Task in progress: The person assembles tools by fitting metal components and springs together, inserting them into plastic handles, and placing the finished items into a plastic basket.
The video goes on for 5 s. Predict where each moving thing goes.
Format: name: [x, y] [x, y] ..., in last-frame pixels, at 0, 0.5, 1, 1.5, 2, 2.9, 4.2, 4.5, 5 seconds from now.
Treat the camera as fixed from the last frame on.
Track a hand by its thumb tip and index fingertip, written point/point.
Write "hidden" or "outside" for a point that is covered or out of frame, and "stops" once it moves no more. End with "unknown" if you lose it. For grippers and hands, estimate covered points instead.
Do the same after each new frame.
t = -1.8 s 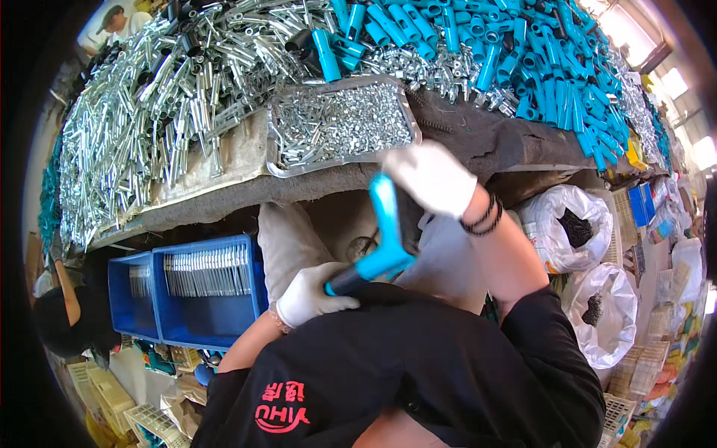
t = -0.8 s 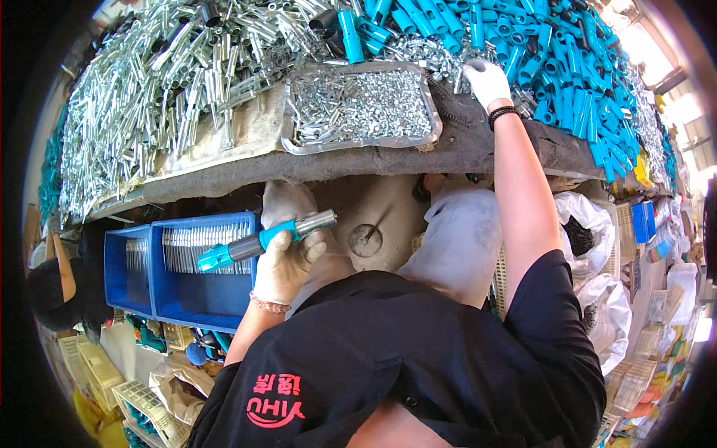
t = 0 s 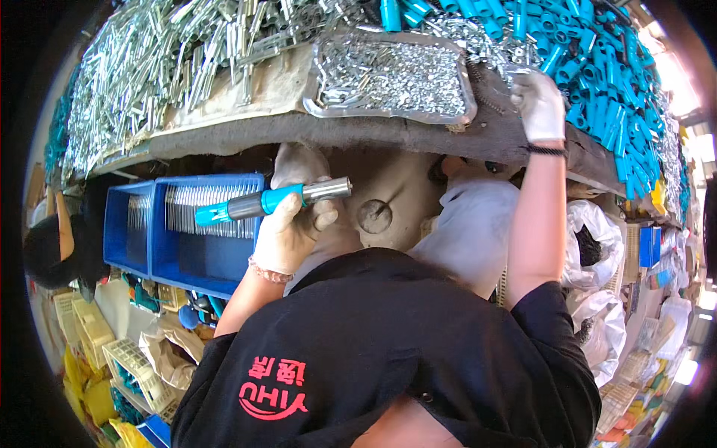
teal and black pistol-grip tool: [264, 202] [281, 211] [282, 215] [288, 211] [282, 207] [254, 186] [282, 127] [304, 131] [260, 123]
short ribbed metal nozzle: [515, 76] [385, 207] [386, 212] [396, 208] [380, 210] [371, 230] hidden hidden hidden
left hand: [293, 193]/[307, 179] [312, 206]/[334, 193] [328, 215]/[342, 200] [335, 211]/[344, 196] [334, 207]/[346, 198] [320, 210]/[327, 195] [369, 194]/[366, 185] [385, 171]/[375, 163] [340, 137]/[333, 142]
right hand: [528, 72]/[518, 68] [372, 220]/[376, 197] [382, 219]/[390, 208] [386, 211]/[391, 205] [371, 223]/[375, 204] [355, 215]/[366, 244] [350, 217]/[346, 188] [365, 186]/[368, 176] [363, 187]/[375, 187]

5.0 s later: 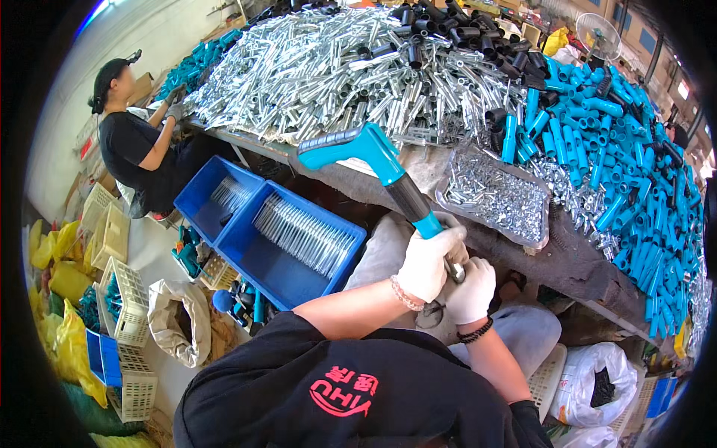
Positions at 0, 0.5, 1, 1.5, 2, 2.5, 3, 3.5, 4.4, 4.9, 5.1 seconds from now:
teal and black pistol-grip tool: [401, 190] [429, 193] [448, 198] [436, 195] [441, 188] [458, 175] [490, 317] [472, 304] [465, 307] [461, 309] [499, 333]
left hand: [458, 226]/[452, 228] [476, 249]/[468, 242] [480, 271]/[476, 262] [455, 284]/[456, 277] [466, 265]/[466, 258] [483, 244]/[485, 229] [453, 300]/[465, 287] [449, 256]/[449, 254] [453, 307]/[456, 304] [448, 317]/[458, 309] [451, 313]/[464, 302]
right hand: [448, 273]/[456, 276] [449, 276]/[454, 274] [440, 280]/[445, 259] [428, 306]/[422, 300] [436, 291]/[434, 293] [467, 288]/[470, 302] [504, 327]/[504, 316] [479, 303]/[481, 301] [464, 295]/[465, 298] [463, 320]/[469, 321] [526, 364]/[532, 355]

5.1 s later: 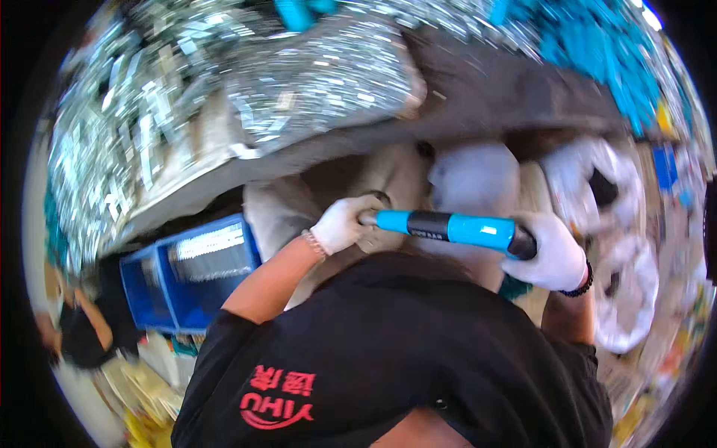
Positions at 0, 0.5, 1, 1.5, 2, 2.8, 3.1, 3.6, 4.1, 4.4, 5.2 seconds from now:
teal and black pistol-grip tool: [443, 227] [591, 250] [499, 265] [472, 279] [463, 282] hidden hidden hidden hidden hidden hidden
slotted steel tube: hidden hidden hidden hidden hidden hidden hidden hidden [441, 10] [507, 56] [336, 205]
left hand: [379, 228]/[385, 207] [519, 275]/[528, 247] [356, 213]/[351, 195] [363, 203]/[358, 186] [353, 211]/[350, 195] [343, 245]/[346, 226] [308, 252]/[308, 230] [261, 233]/[261, 211] outside outside [334, 232]/[322, 212]
right hand: [494, 262]/[498, 240] [598, 260]/[593, 237] [500, 254]/[494, 249] [481, 288]/[482, 283] [471, 304]/[472, 292] [524, 182]/[528, 172] outside outside [421, 33]/[412, 17] [496, 90]/[483, 63] [371, 210]/[347, 191]

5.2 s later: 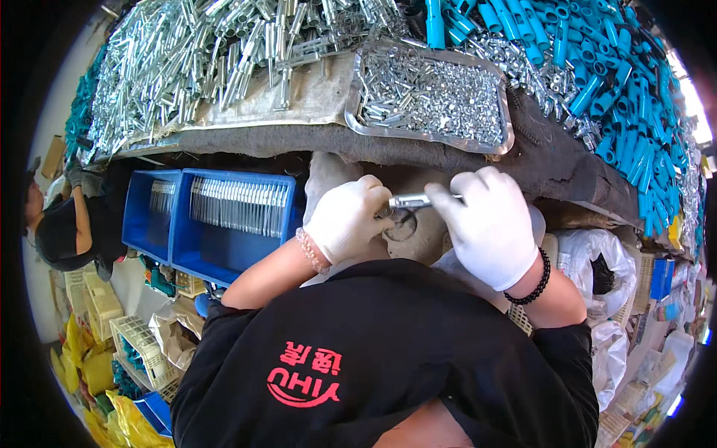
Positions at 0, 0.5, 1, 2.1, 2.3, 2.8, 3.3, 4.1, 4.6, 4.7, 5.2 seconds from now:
slotted steel tube: [412, 202] [399, 212] [367, 206] [252, 202] [249, 197] [327, 201] [379, 233] [397, 240] [411, 235] [412, 236] [388, 233]
metal plunger rod: [388, 208] [423, 199] [394, 193] hidden hidden hidden hidden hidden hidden hidden hidden
dark coil spring: hidden hidden [471, 191] hidden hidden hidden [485, 215] [432, 234] hidden hidden hidden
thin flat metal strip: hidden hidden hidden hidden [250, 192] [350, 223] [440, 218] [423, 235] hidden hidden hidden
left hand: [390, 225]/[388, 203] [407, 231]/[401, 206] [337, 212]/[337, 211] [268, 206]/[264, 205] [268, 206]/[264, 205] [332, 236]/[334, 223] [360, 241]/[369, 230] [388, 244]/[383, 236] [397, 241]/[395, 233] [395, 242]/[394, 234] [370, 241]/[371, 234]
right hand: [451, 215]/[438, 192] [445, 123]/[444, 102] [460, 193]/[455, 173] [395, 214]/[388, 198] [410, 217]/[404, 203] [352, 234]/[347, 218] [465, 216]/[470, 212] [439, 224]/[436, 225] [443, 226]/[444, 219] [440, 230]/[442, 222] [597, 79]/[611, 81]

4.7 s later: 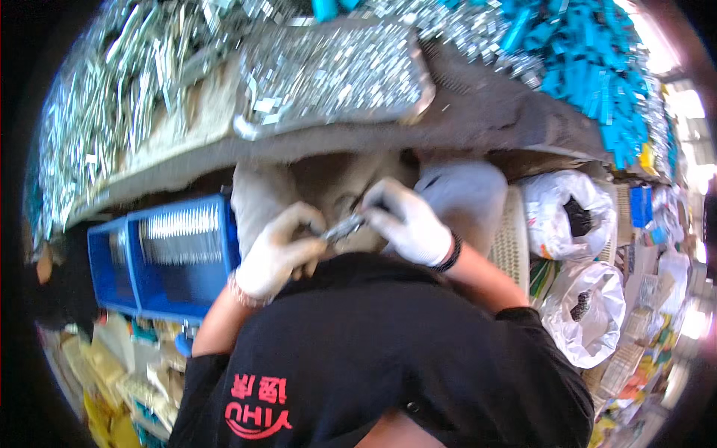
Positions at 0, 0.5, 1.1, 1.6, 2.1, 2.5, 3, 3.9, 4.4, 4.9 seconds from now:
slotted steel tube: [339, 231] [316, 233] [307, 222] [293, 230] [301, 253] [299, 263] [267, 279] [272, 280] [293, 274] [291, 279]
teal plastic sleeve: hidden hidden hidden [463, 106] [359, 218] [345, 237] [293, 226] [291, 229] [323, 228] [315, 233]
left hand: [322, 243]/[321, 233] [298, 247]/[300, 239] [290, 237]/[297, 225] [271, 230]/[278, 230] [300, 242]/[304, 246] [299, 232]/[312, 228] [280, 235]/[314, 215] [282, 237]/[304, 240] [313, 233]/[325, 242] [309, 237]/[327, 239]
right hand: [369, 216]/[371, 207] [527, 10]/[544, 11] [512, 11]/[524, 13] [470, 82]/[473, 73] [369, 210]/[370, 197] [353, 232]/[356, 216] [300, 181]/[300, 169] [315, 203]/[314, 196] [349, 195]/[351, 194] [333, 224]/[334, 216]

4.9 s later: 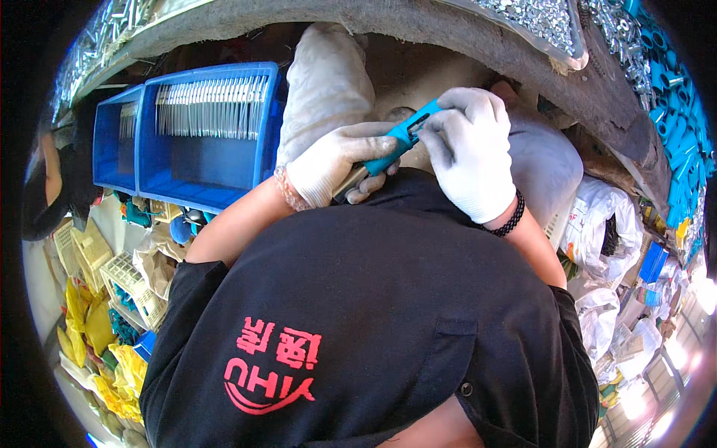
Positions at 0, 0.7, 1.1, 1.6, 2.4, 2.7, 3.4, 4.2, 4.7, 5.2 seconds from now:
slotted steel tube: [350, 183] hidden hidden hidden [384, 141] [388, 145] [376, 151] [363, 157] [353, 158] [367, 163]
teal plastic sleeve: [401, 137] [402, 152] [407, 147] [414, 140] [445, 45] [443, 49] [462, 45] [408, 68] [391, 59] [418, 43]
small metal pin: hidden hidden hidden hidden hidden [547, 16] [460, 69] hidden hidden hidden
small metal fastener: hidden hidden hidden hidden hidden hidden hidden hidden [542, 3] [440, 58]
left hand: [395, 139]/[408, 149] [401, 160]/[415, 153] [398, 162]/[412, 143] [392, 163]/[412, 134] [440, 49]/[455, 70] [433, 43]/[452, 68] [452, 75]/[451, 35] [408, 67]/[424, 63] [371, 44]/[410, 63] [377, 14]/[461, 33]
right hand: [427, 135]/[437, 126] [421, 161]/[429, 149] [414, 159]/[432, 138] [437, 144]/[447, 114] [534, 12]/[533, 3] [552, 19]/[549, 10] [473, 81]/[481, 65] [492, 21]/[491, 24] [547, 12]/[546, 2] [435, 70]/[447, 56]

